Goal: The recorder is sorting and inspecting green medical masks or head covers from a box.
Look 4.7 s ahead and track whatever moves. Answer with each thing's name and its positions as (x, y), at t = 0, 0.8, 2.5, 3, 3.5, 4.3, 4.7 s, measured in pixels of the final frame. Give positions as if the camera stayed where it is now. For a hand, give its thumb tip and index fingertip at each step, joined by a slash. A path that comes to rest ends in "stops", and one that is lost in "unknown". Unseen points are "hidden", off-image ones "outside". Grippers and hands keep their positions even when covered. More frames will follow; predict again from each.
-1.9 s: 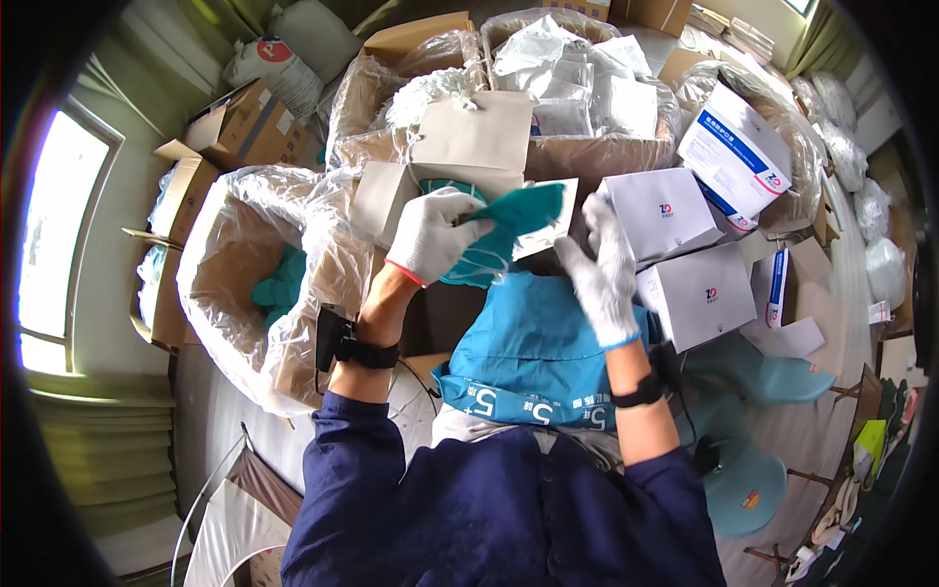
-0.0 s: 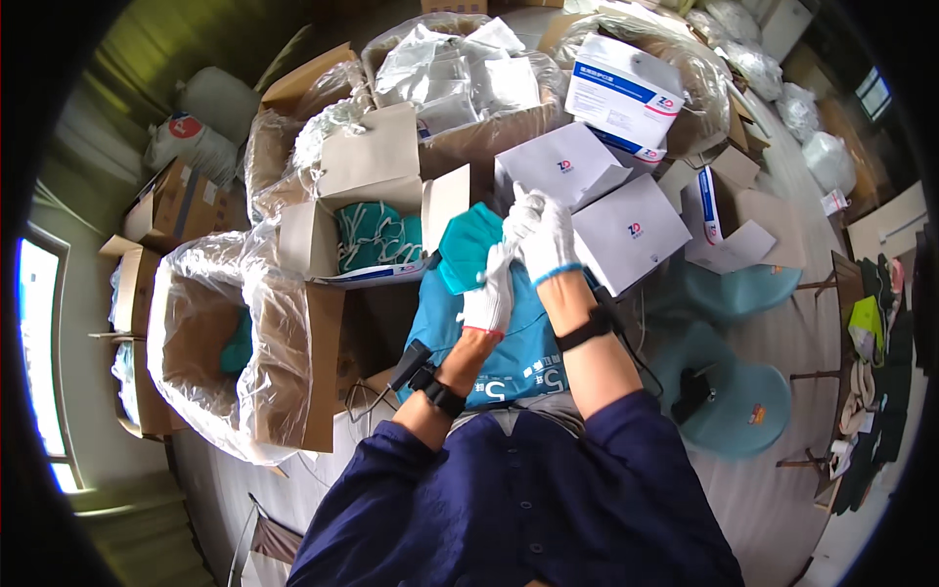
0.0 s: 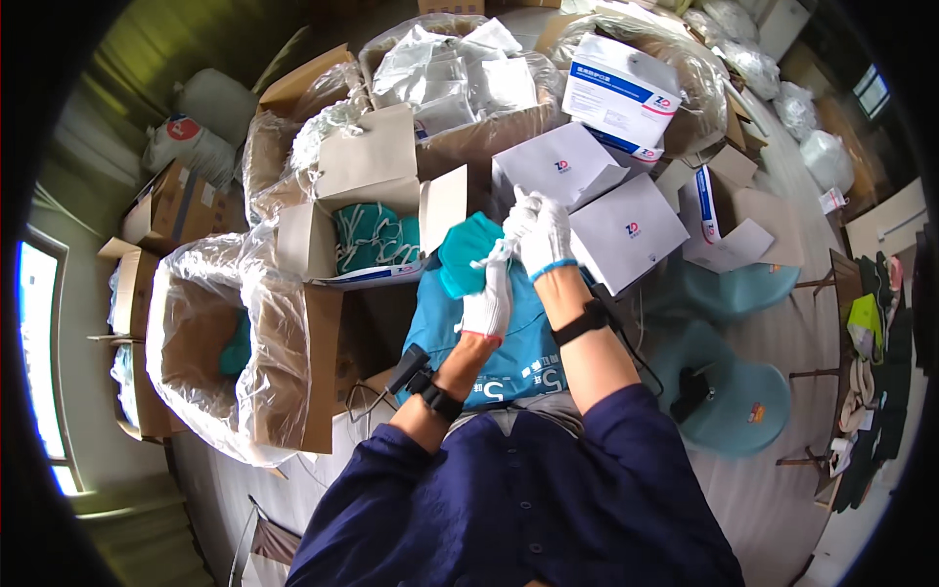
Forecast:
first stack of green masks: (469, 252) (514, 261) (396, 318) (256, 328) (241, 342) hidden hidden
first bunch of white elastic straps: hidden hidden (527, 239) (539, 296) (550, 297) (577, 295) (536, 301)
left hand: (503, 264)/(500, 255) (491, 298)/(512, 320) (400, 331)/(394, 317) (270, 333)/(275, 334) (241, 347)/(244, 337) (556, 310)/(562, 315) (549, 335)/(531, 357)
right hand: (532, 191)/(529, 194) (526, 274)/(517, 267) (527, 247)/(523, 256) (554, 293)/(552, 297) (566, 272)/(561, 280) (607, 260)/(595, 257) (551, 313)/(543, 308)

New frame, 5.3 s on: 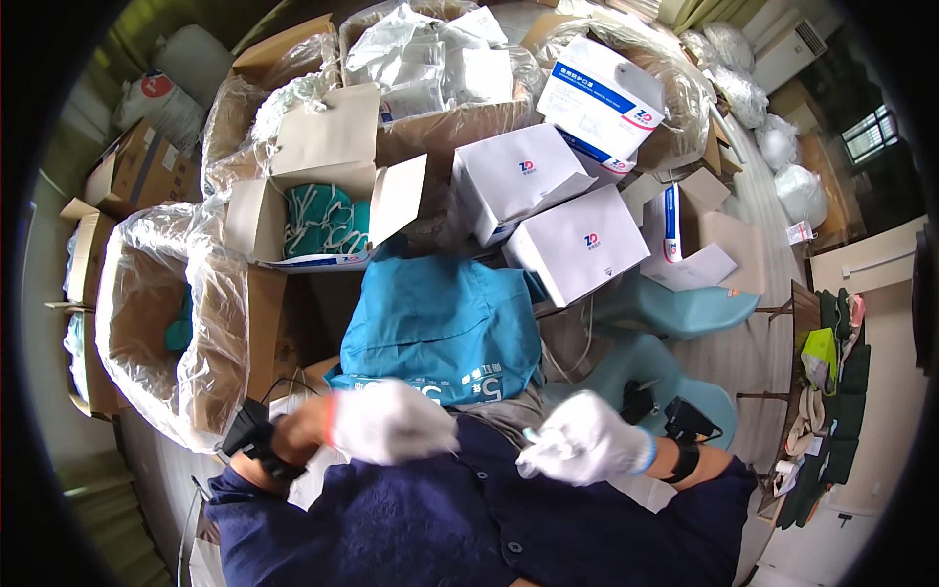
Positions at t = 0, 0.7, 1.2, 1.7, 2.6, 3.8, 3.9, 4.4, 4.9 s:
first bunch of white elastic straps: (531, 445) (580, 327) (568, 321) (539, 322) (637, 353) (418, 289) (361, 271) (347, 203) hidden
left hand: (424, 431)/(420, 429) (561, 290)/(572, 322) (556, 324)/(562, 345) (540, 347)/(527, 365) (328, 300)/(320, 325) (422, 298)/(426, 292) (376, 277)/(383, 274) (355, 206)/(362, 203) (331, 182)/(325, 182)
right hand: (540, 448)/(554, 451) (630, 233)/(647, 283) (613, 236)/(621, 273) (544, 325)/(546, 334) (627, 358)/(630, 363) (460, 328)/(445, 310) (480, 318)/(461, 310) (483, 299)/(486, 290) (486, 289)/(489, 286)

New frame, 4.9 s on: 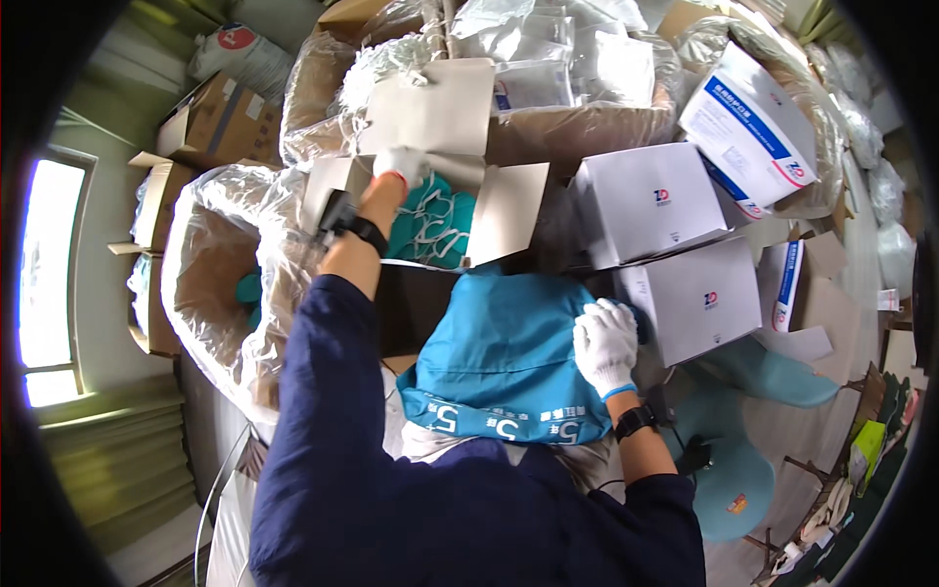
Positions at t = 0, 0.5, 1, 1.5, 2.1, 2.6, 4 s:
second stack of green masks: hidden (438, 215) (424, 165) (508, 261) (513, 240) (578, 278) (518, 360)
loose white elastic strap: hidden hidden hidden (494, 278) (556, 330) stops
left hand: (453, 164)/(447, 161) (457, 195)/(453, 195) (394, 155)/(389, 151) (474, 247)/(469, 231) (455, 262)/(454, 241) (560, 317)/(560, 280) (491, 343)/(525, 328)
right hand: (597, 331)/(601, 327) (587, 329)/(590, 325) (592, 324)/(595, 320) (573, 280)/(602, 226) (663, 318)/(655, 314) (610, 307)/(606, 294) (660, 255)/(629, 232)

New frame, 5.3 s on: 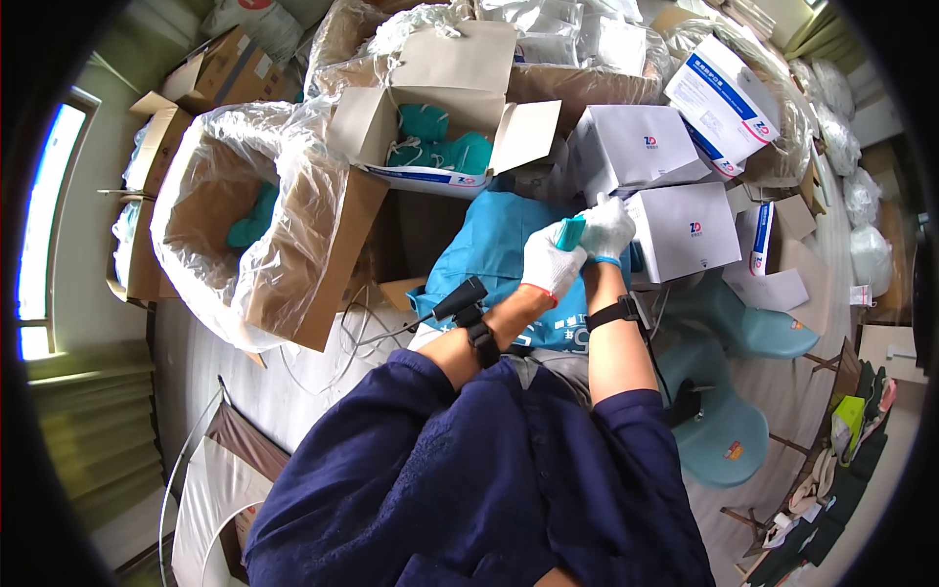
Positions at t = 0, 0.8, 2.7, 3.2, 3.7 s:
second stack of green masks: (569, 232) (207, 201) hidden hidden hidden
second bunch of white elastic straps: (605, 205) (633, 269) (604, 407) (710, 336) (687, 321)
left hand: (580, 246)/(585, 237) (262, 214)/(271, 200) (559, 413)/(566, 409) (613, 251)/(620, 266) (676, 332)/(669, 361)
right hand: (583, 206)/(593, 197) (688, 233)/(673, 232) (601, 422)/(620, 416) (770, 269)/(766, 289) (743, 258)/(741, 283)

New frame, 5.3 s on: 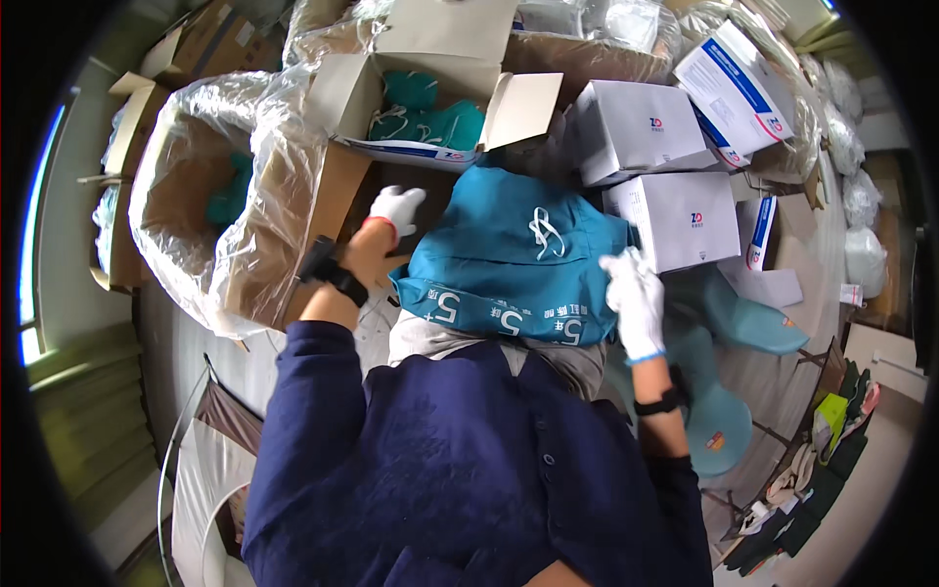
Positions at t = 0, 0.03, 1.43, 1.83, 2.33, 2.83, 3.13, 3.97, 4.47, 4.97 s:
loose white elastic strap: (546, 232) (546, 232) outside hidden hidden hidden hidden hidden hidden hidden
third stack of green masks: hidden hidden hidden (454, 118) (463, 104) (522, 70) (548, 147) (557, 260) (601, 201) (557, 195)
left hand: (415, 187)/(409, 188) (426, 191)/(416, 186) outside (442, 126)/(449, 103) (448, 104)/(447, 92) (470, 76)/(475, 63) (491, 126)/(481, 113) (528, 243)/(530, 231) (571, 202)/(572, 197) (577, 207)/(568, 201)
right hand: (636, 258)/(628, 266) (617, 248)/(610, 251) (605, 262)/(589, 261) (611, 260)/(597, 259) (612, 256)/(597, 257) (550, 121)/(576, 95) (619, 165)/(622, 165) (581, 254)/(603, 233) (612, 219)/(595, 204) (613, 197)/(605, 197)

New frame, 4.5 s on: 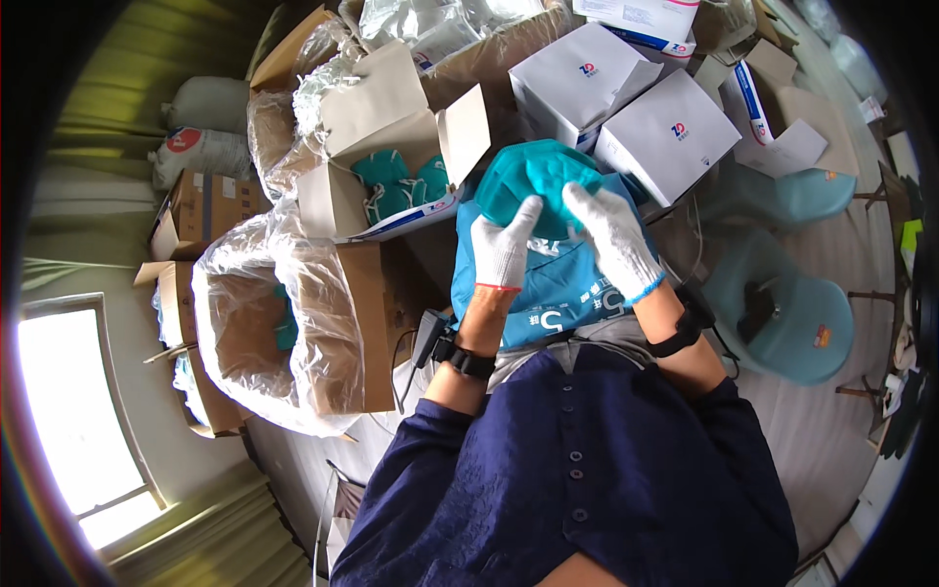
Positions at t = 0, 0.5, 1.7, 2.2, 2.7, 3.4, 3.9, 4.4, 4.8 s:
third stack of green masks: (538, 186) (502, 204) (533, 229) (474, 222) (502, 307) (276, 315) stops
third bunch of white elastic straps: hidden hidden hidden (519, 275) (538, 171) (572, 204) (582, 203) (593, 187) (551, 236)
left hand: (533, 197)/(534, 192) (544, 197)/(531, 198) (461, 250)/(505, 242) (464, 204)/(462, 200) (507, 292)/(505, 282) (398, 270)/(392, 248) (569, 226)/(581, 220) (579, 229)/(587, 239) (573, 272)/(571, 280)
right hand: (572, 191)/(554, 186) (569, 168)/(557, 174) (559, 212)/(562, 213) (530, 217)/(524, 242) (546, 167)/(546, 175) (596, 153)/(576, 161) (604, 153)/(582, 165) (621, 149)/(597, 152) (570, 252)/(563, 243)

